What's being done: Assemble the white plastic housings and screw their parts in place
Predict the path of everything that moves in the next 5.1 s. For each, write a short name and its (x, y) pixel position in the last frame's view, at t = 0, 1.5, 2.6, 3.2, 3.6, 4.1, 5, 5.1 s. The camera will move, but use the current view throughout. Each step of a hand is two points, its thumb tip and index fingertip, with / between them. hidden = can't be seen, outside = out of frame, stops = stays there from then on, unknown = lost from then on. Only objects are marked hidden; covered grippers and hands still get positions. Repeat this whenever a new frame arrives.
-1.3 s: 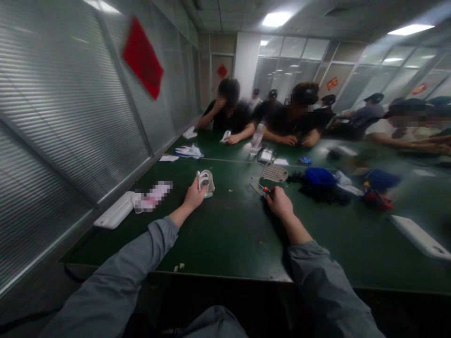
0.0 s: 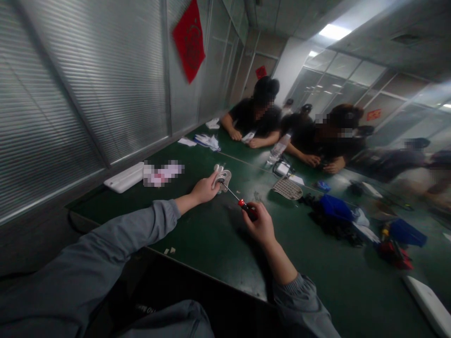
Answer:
right hand: (245, 211)/(246, 206) (244, 215)/(247, 206) (245, 217)/(253, 199) (244, 218)/(250, 199) (246, 216)/(252, 199) stops

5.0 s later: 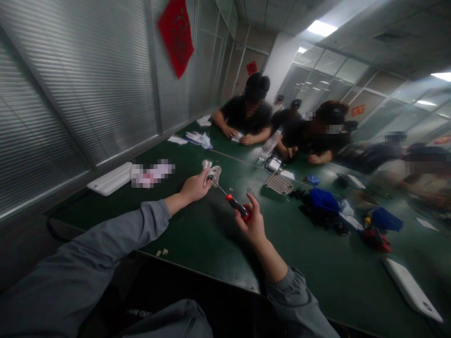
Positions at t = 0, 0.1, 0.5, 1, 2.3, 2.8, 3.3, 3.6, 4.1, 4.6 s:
white plastic housing with dark knob: (212, 174) (215, 173) (234, 179) (239, 182) (240, 183) (237, 181) (231, 178) stops

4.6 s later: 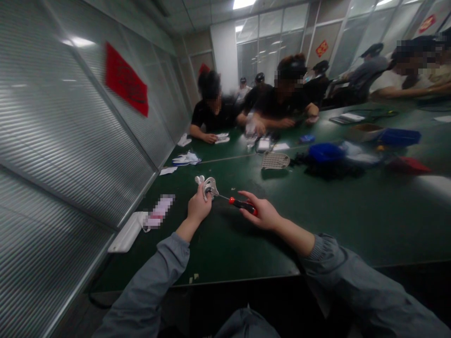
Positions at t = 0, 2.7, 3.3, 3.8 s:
white plastic housing with dark knob: (207, 187) (175, 176) stops
left hand: (209, 193)/(205, 182) (179, 172)/(176, 169) (178, 173)/(173, 170) unknown
right hand: (242, 212)/(239, 193) (242, 213)/(238, 204) stops

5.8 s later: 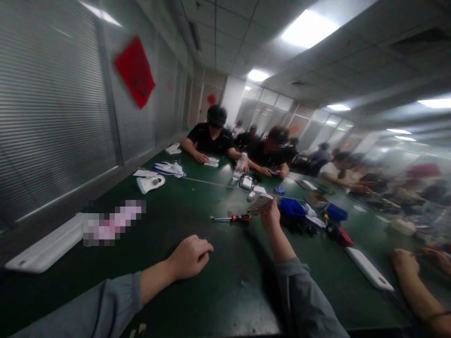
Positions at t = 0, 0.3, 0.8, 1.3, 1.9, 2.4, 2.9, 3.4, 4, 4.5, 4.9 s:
red and black screwdriver: (235, 219) (235, 219) (235, 219) (235, 219) (235, 219) (235, 219) (235, 219) (235, 219) (235, 219) (237, 219) (267, 222)
white plastic housing with ribbed back: (260, 204) (214, 238) (209, 243) (208, 252) (210, 250) (211, 248) (210, 249) (211, 252) (212, 256) stops
small round washer: hidden (256, 212) (256, 212) (256, 212) hidden hidden hidden hidden (222, 222) stops
left hand: (206, 252)/(212, 254) (203, 233)/(209, 230) (205, 241)/(210, 227) (210, 251)/(214, 236) (210, 253)/(213, 236) (210, 252)/(213, 236) (209, 253)/(213, 235) (205, 259)/(215, 237) (205, 264)/(218, 244) (210, 266)/(218, 243) (212, 265)/(218, 244)
right hand: (275, 197)/(266, 198) (211, 257)/(217, 241) (206, 268)/(206, 257) (221, 247)/(217, 237) (251, 215)/(252, 209) (249, 216)/(246, 216) (260, 212)/(259, 210) (254, 216)/(254, 213) (225, 237)/(222, 227) (240, 222)/(239, 218) (268, 224)/(271, 224)

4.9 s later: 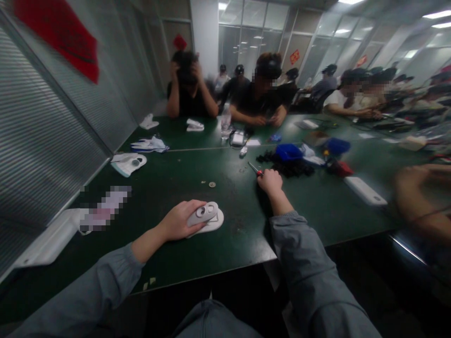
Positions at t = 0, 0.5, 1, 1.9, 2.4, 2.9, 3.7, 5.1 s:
red and black screwdriver: (261, 174) (243, 182) (237, 183) (229, 178) (232, 175) (261, 159) (246, 164) (256, 175)
small white plastic knob: (244, 151) (244, 151) (244, 151) (244, 151) (244, 151) (244, 151) (234, 157) (215, 173)
right hand: (262, 175)/(265, 175) (246, 183)/(245, 183) (238, 186)/(237, 183) (229, 182)/(226, 177) (232, 179)/(230, 173) (261, 160)/(263, 159) (247, 165)/(247, 164) (225, 179)/(224, 173)

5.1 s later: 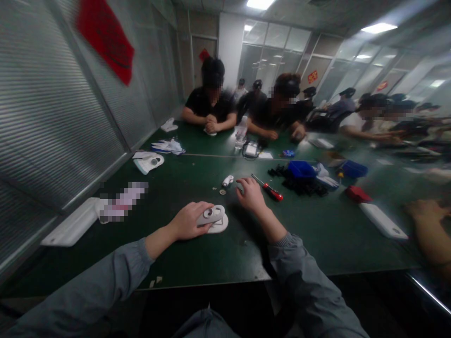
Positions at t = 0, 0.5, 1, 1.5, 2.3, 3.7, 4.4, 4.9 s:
small white plastic knob: (228, 181) (230, 180) (231, 183) (235, 187) (216, 205) (206, 207) stops
left hand: (210, 225)/(215, 207) (211, 225)/(215, 208) (210, 225)/(214, 208) (210, 225)/(214, 208) (207, 217)/(210, 207) (206, 213)/(205, 205) (209, 216)/(209, 200) (209, 216)/(206, 200)
right hand: (237, 189)/(236, 182) (225, 191)/(222, 183) (228, 193)/(227, 186) (233, 191)/(231, 183) (219, 206)/(222, 199) (218, 206)/(213, 200) stops

